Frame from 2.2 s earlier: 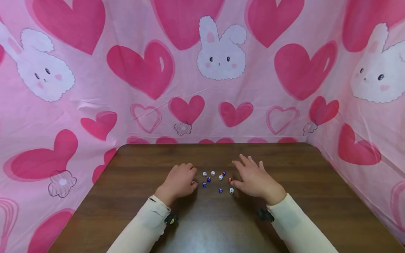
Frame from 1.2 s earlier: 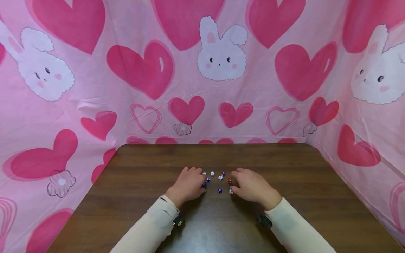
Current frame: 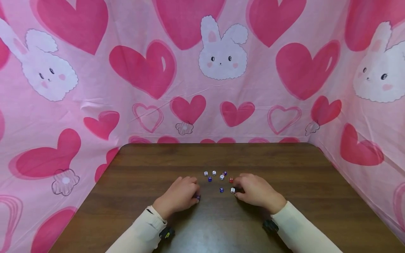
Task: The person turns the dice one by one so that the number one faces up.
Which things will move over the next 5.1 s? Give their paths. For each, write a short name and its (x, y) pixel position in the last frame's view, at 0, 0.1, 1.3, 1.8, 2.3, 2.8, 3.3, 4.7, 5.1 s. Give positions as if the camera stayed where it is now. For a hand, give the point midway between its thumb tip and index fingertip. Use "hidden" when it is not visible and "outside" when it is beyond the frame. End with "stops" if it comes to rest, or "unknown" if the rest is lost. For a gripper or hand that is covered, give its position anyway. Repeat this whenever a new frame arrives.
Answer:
blue die: (198, 197) (197, 199) (196, 208) stops
white die: (233, 190) (233, 190) (233, 190) (233, 190) (237, 190) (242, 190) stops
left hand: (198, 202) (197, 203) (195, 211) stops
right hand: (235, 194) (236, 194) (234, 195) (234, 195) (238, 195) (243, 195) stops

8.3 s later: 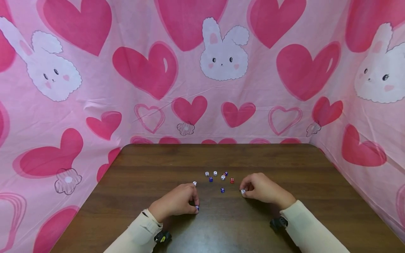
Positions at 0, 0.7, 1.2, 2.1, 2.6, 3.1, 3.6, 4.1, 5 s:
white die: (243, 192) (243, 192) (244, 191) (245, 192) (245, 191) (245, 190) (246, 190) (246, 189) (252, 186)
right hand: (242, 195) (244, 196) (246, 196) (244, 195) (245, 195) (246, 194) (247, 193) (247, 193) (254, 189)

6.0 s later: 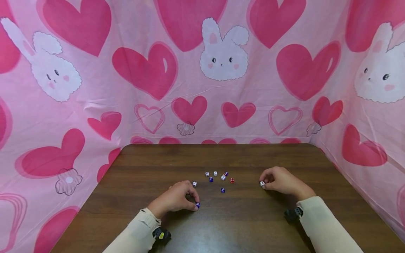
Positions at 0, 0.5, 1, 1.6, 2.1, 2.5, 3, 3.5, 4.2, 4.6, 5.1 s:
red die: (232, 181) (232, 181) (232, 181) (232, 180) (235, 183) (237, 190) (242, 199) stops
right hand: (263, 187) (254, 183) (238, 182) (231, 183) (234, 187) (237, 194) (242, 203) stops

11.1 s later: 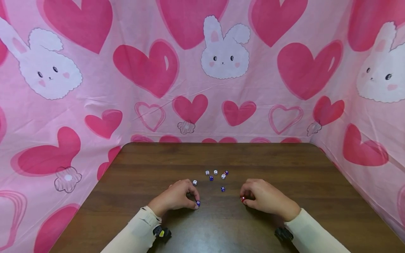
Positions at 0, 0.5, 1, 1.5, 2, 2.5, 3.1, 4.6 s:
red die: (243, 199) (245, 197) (250, 191) (258, 185) (268, 181) stops
right hand: (244, 203) (246, 201) (251, 195) (259, 189) (269, 185) stops

